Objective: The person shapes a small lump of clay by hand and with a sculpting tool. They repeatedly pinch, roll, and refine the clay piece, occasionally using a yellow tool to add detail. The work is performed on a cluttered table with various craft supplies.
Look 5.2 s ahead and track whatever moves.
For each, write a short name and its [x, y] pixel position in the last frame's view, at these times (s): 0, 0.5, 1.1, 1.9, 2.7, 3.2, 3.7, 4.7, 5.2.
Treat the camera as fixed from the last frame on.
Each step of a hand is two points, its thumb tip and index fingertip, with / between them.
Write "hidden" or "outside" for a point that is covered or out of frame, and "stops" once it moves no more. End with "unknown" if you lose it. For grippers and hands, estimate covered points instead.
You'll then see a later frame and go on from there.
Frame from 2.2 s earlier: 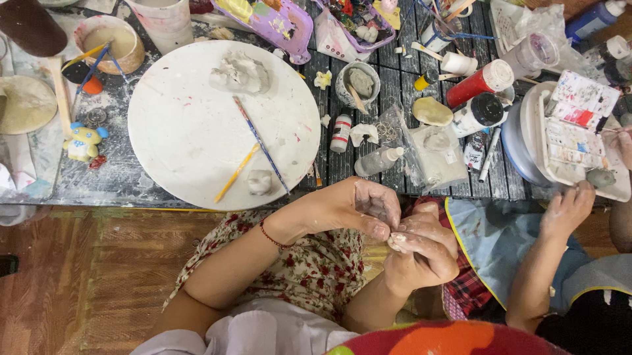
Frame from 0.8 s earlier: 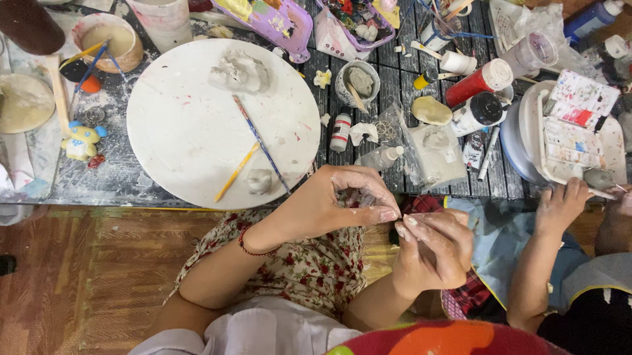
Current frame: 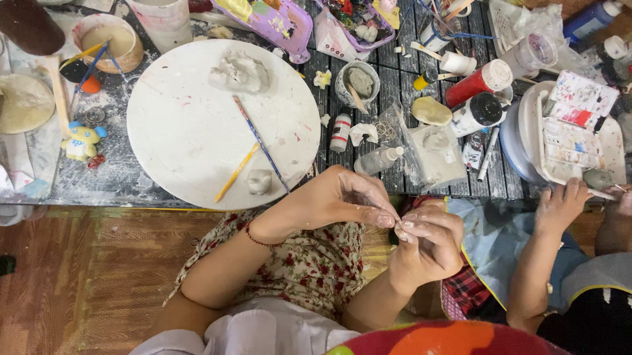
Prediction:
tiny gray clay piece: [399, 224] [398, 231] [397, 228] [394, 213] [337, 184] [310, 168] [305, 163] [299, 164] [296, 164]
left hand: [384, 225]/[391, 220] [389, 232]/[391, 227] [390, 229]/[393, 223] [379, 221]/[385, 211] [295, 225]/[297, 205] [255, 210]/[254, 197] [251, 207]/[247, 192] stops
right hand: [578, 186]/[558, 174] [596, 184]/[571, 175] [601, 187]/[576, 178] [586, 187]/[563, 175] [557, 170]/[555, 162] [423, 165]/[427, 153] [311, 170]/[312, 159] [302, 172]/[307, 158] [301, 172]/[302, 160]

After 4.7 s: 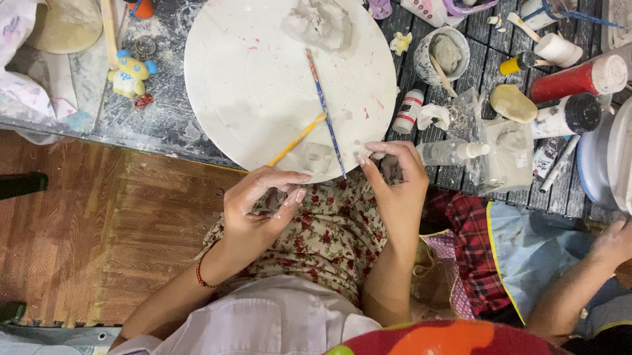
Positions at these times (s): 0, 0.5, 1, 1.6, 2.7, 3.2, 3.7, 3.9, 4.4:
tiny gray clay piece: [360, 152] [358, 151] [366, 187] [370, 224] [366, 231] [366, 236] [365, 235] [367, 232] [376, 223]
left hand: [302, 192]/[302, 178] [303, 192]/[303, 178] [335, 237]/[348, 222] [358, 228]/[366, 226] [356, 233]/[363, 231] [357, 238]/[364, 235] [354, 240]/[360, 237] [355, 233]/[364, 229] [366, 228]/[373, 224]
right hand: [362, 162]/[372, 147] [361, 162]/[366, 149] [369, 190]/[374, 183] [368, 230]/[384, 221] [363, 233]/[380, 229] [364, 235]/[379, 233] [361, 240]/[375, 233] [366, 235]/[379, 231] [377, 227]/[390, 222]

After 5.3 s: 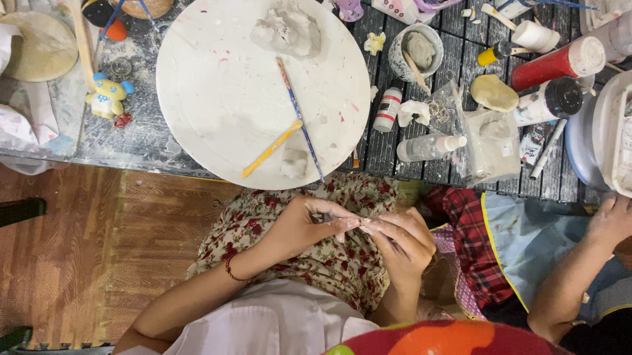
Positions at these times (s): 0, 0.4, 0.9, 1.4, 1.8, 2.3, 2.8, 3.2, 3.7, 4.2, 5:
yellow sculpting tool: [272, 149] [272, 149] [272, 149] [272, 149] [272, 149] [272, 149] [272, 149] [272, 149] [272, 149] [272, 149] [392, 147]
tiny gray clay piece: [361, 222] [365, 221] [364, 218] [357, 218] [344, 163] [327, 141] [324, 140] [312, 128] stops
left hand: [349, 226]/[358, 222] [351, 225]/[360, 223] [352, 222]/[358, 221] [347, 221]/[354, 218] [332, 199]/[342, 189] [326, 201]/[324, 199] [315, 231]/[323, 213] [290, 204]/[276, 171] [275, 176]/[287, 123] [272, 178]/[280, 126] [279, 171]/[292, 126]
right hand: [364, 225]/[373, 220] [365, 224]/[375, 219] [367, 221]/[375, 217] [363, 221]/[370, 217] [355, 169]/[357, 162] [346, 150]/[348, 139] [354, 158]/[355, 144] [351, 167]/[353, 154] [331, 173]/[340, 167] [319, 139]/[310, 124] [407, 151]/[410, 154]

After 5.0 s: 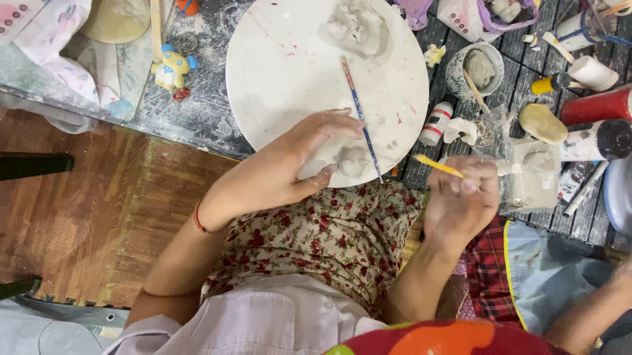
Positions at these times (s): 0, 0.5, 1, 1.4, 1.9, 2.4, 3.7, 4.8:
yellow sculpting tool: [449, 171] [437, 195] [439, 202] [404, 199] [402, 200] [404, 200] stops
left hand: [330, 177]/[357, 135] [338, 174]/[376, 143] [345, 174]/[376, 141] [338, 169]/[374, 141] [340, 171]/[374, 144] stops
right hand: [461, 177]/[463, 181] [428, 207]/[433, 179] [414, 197]/[416, 195] [385, 189]/[402, 188] [383, 188]/[398, 187] [386, 187]/[400, 187] stops

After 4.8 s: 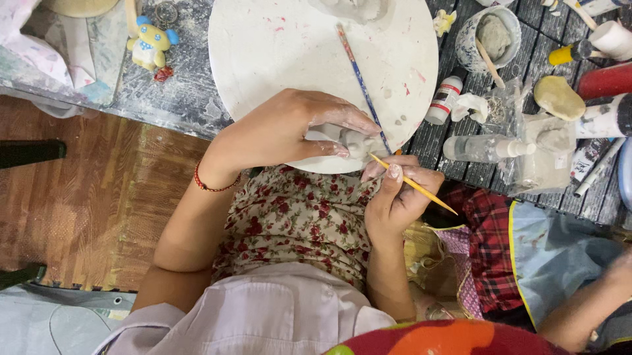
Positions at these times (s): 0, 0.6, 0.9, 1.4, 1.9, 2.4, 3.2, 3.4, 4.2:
yellow sculpting tool: [413, 183] [409, 184] [411, 186] [411, 187] [408, 188] [398, 209] [369, 209] [369, 209] [368, 214]
right hand: [392, 168]/[406, 172] [389, 167]/[404, 172] [389, 169]/[404, 173] [391, 171]/[406, 174] [389, 171]/[404, 176] [382, 189]/[400, 192] [361, 181]/[360, 185] [361, 180]/[361, 182] [359, 189]/[368, 195]

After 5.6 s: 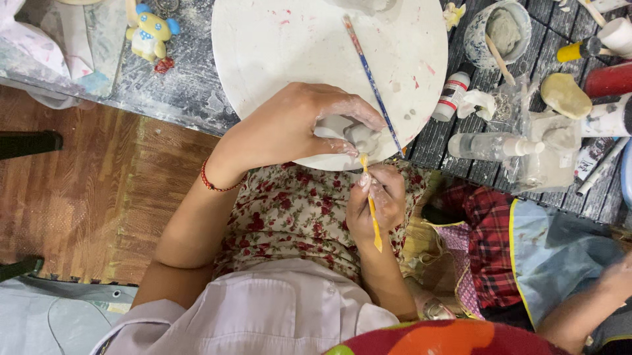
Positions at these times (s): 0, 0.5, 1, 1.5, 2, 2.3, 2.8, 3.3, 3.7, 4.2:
yellow sculpting tool: [371, 202] [369, 203] [370, 203] [386, 210] [462, 141] [457, 95] [428, 89] stops
tiny gray clay piece: [407, 116] [407, 116] [407, 116] [407, 116] [407, 116] [407, 116] [407, 116] [409, 118] [426, 139] [411, 189]
left hand: [352, 156]/[377, 124] [353, 159]/[378, 124] [352, 158]/[377, 122] [352, 158]/[377, 124] [349, 162]/[391, 124] [353, 146]/[393, 98] [349, 123]/[380, 93] [350, 124]/[378, 96] [350, 121]/[376, 96] [389, 208]/[416, 187]
right hand: [364, 177]/[373, 181] [364, 177]/[371, 182] [364, 176]/[373, 182] [374, 183]/[386, 186] [457, 135]/[464, 134] [460, 91]/[463, 96] [443, 104]/[474, 84] [411, 128]/[419, 118] [428, 142]/[439, 140] [406, 179]/[430, 168]

